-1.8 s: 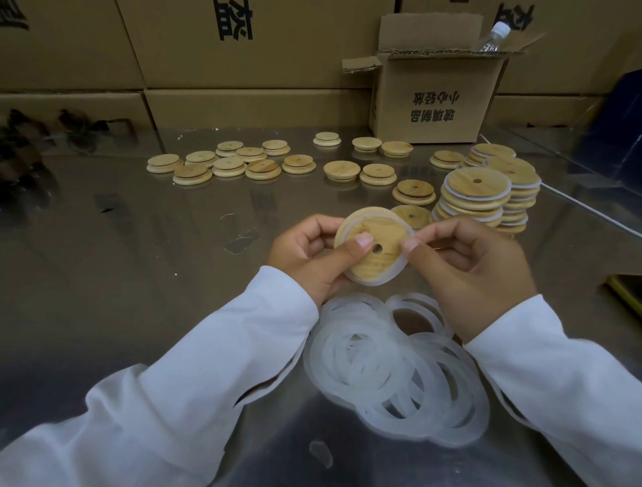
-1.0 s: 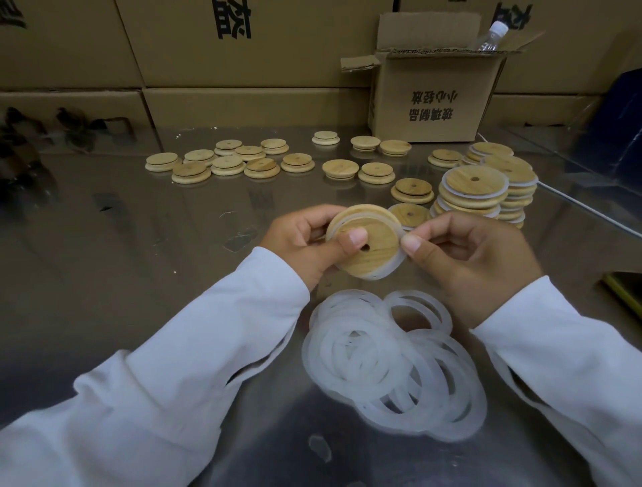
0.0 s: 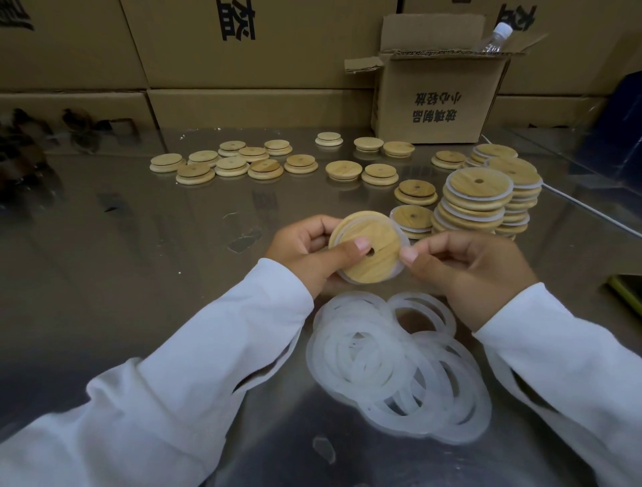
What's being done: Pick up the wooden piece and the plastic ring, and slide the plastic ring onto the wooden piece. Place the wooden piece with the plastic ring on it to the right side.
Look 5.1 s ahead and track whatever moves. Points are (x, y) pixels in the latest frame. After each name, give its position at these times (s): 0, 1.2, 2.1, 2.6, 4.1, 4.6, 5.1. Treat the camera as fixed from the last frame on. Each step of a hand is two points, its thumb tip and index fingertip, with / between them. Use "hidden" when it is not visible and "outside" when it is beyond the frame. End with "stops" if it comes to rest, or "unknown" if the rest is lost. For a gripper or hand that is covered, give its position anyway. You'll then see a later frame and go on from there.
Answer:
round wooden lid with hole: (368, 248) (361, 250) (367, 250) (365, 250) (410, 213) stops
translucent plastic ring: (371, 248) (362, 253) (369, 253) (366, 252) (410, 216) stops
round wooden lid with hole: (415, 191) (415, 191) (415, 191) (415, 191) (415, 191) (405, 178) (393, 164)
left hand: (366, 243)/(364, 237) (356, 239)/(359, 242) (364, 241)/(361, 240) (360, 243)/(359, 243) (427, 189)/(407, 176) unknown
right hand: (398, 248)/(402, 256) (393, 268)/(396, 244) (397, 261)/(416, 252) (392, 265)/(416, 249) (382, 269)/(403, 251) (383, 266)/(402, 251) (389, 261)/(408, 248)

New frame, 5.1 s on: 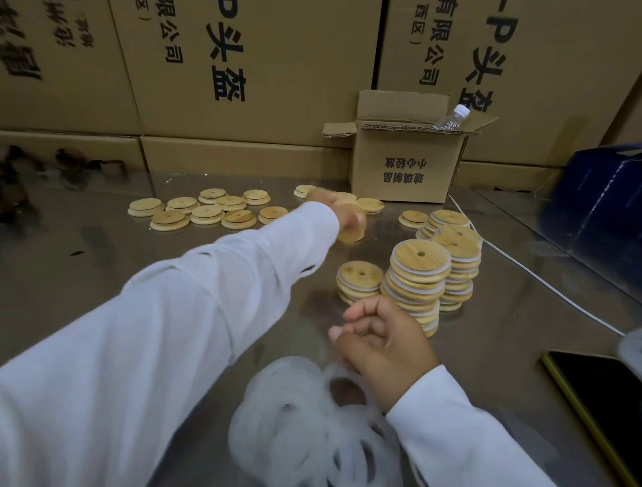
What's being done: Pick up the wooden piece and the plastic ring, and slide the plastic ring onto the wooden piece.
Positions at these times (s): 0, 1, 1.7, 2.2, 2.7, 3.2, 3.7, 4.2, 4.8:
round wooden lid with hole: (350, 227) (276, 310) (302, 340) (303, 343) (298, 332) (293, 325) (308, 329) (287, 338) (291, 325)
translucent plastic ring: hidden (312, 317) (308, 334) (308, 336) (304, 327) (299, 322) (312, 323) (292, 338) (296, 326)
left hand: (360, 215)/(354, 210) (261, 285)/(288, 286) (294, 316)/(320, 304) (288, 316)/(316, 306) (286, 306)/(307, 301) (282, 310)/(307, 292) (292, 324)/(310, 299) (293, 337)/(301, 309) (288, 326)/(299, 302)
right hand: (327, 329)/(343, 319) (334, 307)/(332, 310) (329, 315)/(323, 321) (327, 313)/(323, 324) (329, 316)/(327, 324) (320, 323)/(325, 313) (332, 316)/(336, 325) (319, 325)/(322, 333) (328, 315)/(325, 321)

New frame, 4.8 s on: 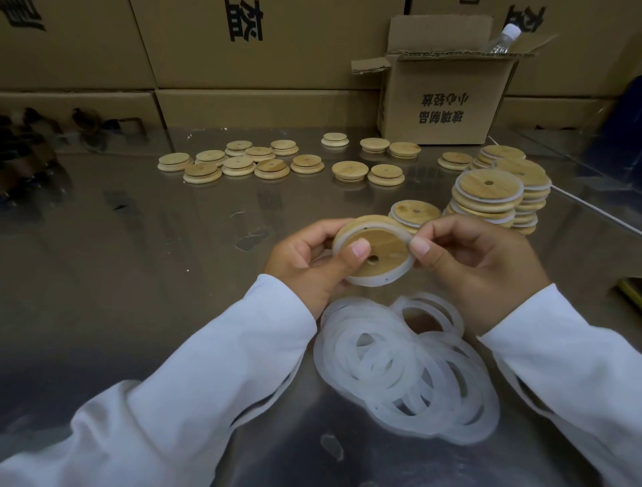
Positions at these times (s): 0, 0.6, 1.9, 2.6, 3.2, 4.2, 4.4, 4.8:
round wooden lid with hole: (373, 251) (380, 260) (369, 266) (372, 267) (370, 259) (368, 253) (364, 248) (364, 265)
translucent plastic ring: (374, 254) (383, 261) (371, 269) (375, 268) (372, 261) (370, 254) (366, 249) (366, 265)
left hand: (371, 251)/(373, 231) (376, 269)/(367, 248) (379, 260)/(376, 250) (388, 272)/(374, 258) (367, 259)/(366, 248) (365, 257)/(367, 246) (361, 256)/(362, 240) (368, 264)/(367, 254)
right hand: (406, 242)/(407, 246) (405, 243)/(411, 251) (399, 255)/(402, 262) (399, 255)/(406, 263) (403, 249)/(403, 259) (401, 250)/(406, 259) (391, 258)/(399, 265) (398, 258)/(398, 268)

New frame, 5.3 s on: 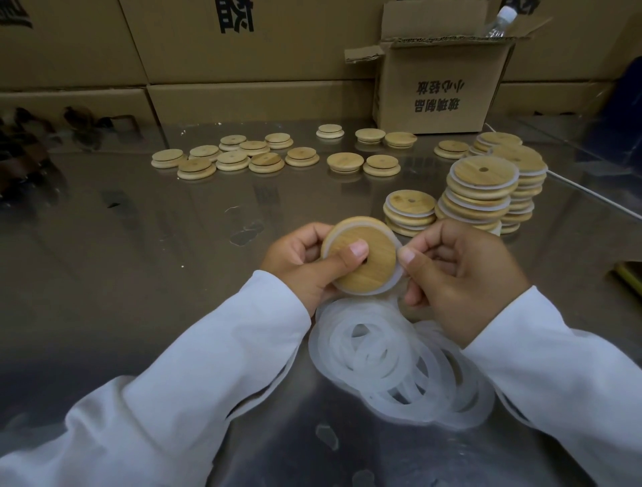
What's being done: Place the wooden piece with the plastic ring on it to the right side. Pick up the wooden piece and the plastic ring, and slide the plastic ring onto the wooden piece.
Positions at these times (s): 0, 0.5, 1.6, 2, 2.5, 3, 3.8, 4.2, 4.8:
round wooden lid with hole: (362, 256) (357, 257) (412, 190) stops
translucent plastic ring: (363, 258) (357, 258) (412, 193) stops
round wooden lid with hole: (345, 162) (345, 162) (345, 162) (345, 162) (335, 163) (337, 207) (336, 231) (364, 251) (386, 272)
translucent plastic ring: hidden hidden hidden hidden hidden hidden (370, 315) (383, 263) (387, 262)
left hand: (365, 254)/(357, 247) (357, 247)/(356, 245) (392, 155)/(381, 165) (367, 169)/(361, 150) (338, 141)/(335, 150) (317, 190)/(328, 197) (330, 220)/(335, 216) (345, 215)/(369, 225) (375, 258)/(395, 237)
right hand: (395, 248)/(400, 257) (385, 250)/(387, 244) (378, 268)/(385, 249) (373, 277)/(382, 235) (380, 268)/(386, 253) (367, 294)/(360, 299) (377, 286)/(373, 286) (397, 240)/(401, 231) (400, 233)/(404, 227)

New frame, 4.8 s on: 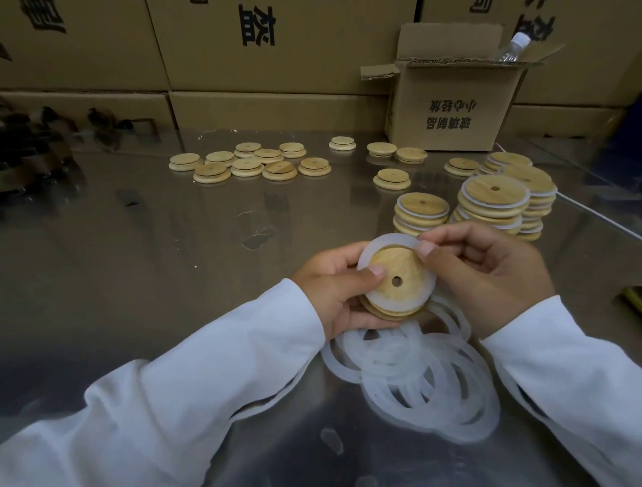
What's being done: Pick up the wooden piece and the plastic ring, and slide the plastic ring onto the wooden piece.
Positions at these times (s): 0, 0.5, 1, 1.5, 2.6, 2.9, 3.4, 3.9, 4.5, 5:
round wooden lid with hole: (395, 282) (387, 264) (388, 266) (385, 257) (371, 254) (373, 252) (383, 263) (374, 274) (374, 263) (372, 262)
translucent plastic ring: (396, 273) (391, 263) (389, 261) (387, 255) (374, 255) (374, 254) (386, 264) (376, 274) (376, 266) (374, 265)
left hand: (385, 268)/(406, 249) (392, 258)/(401, 234) (378, 258)/(400, 240) (372, 249)/(392, 231) (380, 244)/(371, 230) (370, 246)/(372, 230) (385, 265)/(371, 251) (383, 263)/(379, 254) (381, 256)/(379, 245) (380, 259)/(376, 246)
right hand: (411, 245)/(416, 240) (411, 242)/(417, 246) (415, 240)/(423, 245) (416, 242)/(416, 245) (402, 259)/(408, 265) (402, 258)/(409, 263) (407, 254)/(413, 260) (401, 265)/(404, 268) (406, 259)/(408, 268) (399, 259)/(406, 248)

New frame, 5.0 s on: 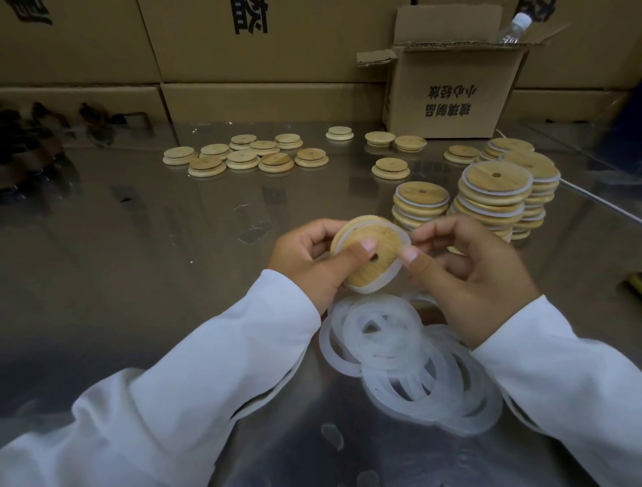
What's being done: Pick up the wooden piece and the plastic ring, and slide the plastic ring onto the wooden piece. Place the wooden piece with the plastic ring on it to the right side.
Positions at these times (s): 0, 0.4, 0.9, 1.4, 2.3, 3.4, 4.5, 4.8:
round wooden lid with hole: (370, 254) (387, 258) (389, 253) (380, 253) (382, 263) (370, 250) (363, 240) (391, 166)
translucent plastic ring: (373, 257) (391, 259) (393, 255) (381, 254) (383, 264) (371, 251) (364, 242) (391, 168)
left hand: (379, 250)/(374, 237) (399, 269)/(382, 241) (385, 250)/(387, 239) (370, 248)/(379, 242) (375, 248)/(376, 240) (363, 237)/(360, 227) (351, 226)/(350, 217) (381, 151)/(376, 149)
right hand: (398, 250)/(405, 239) (414, 237)/(418, 245) (420, 239)/(423, 250) (410, 237)/(418, 232) (408, 243)/(410, 251) (396, 255)/(398, 260) (410, 234)/(405, 246) (406, 236)/(402, 253)

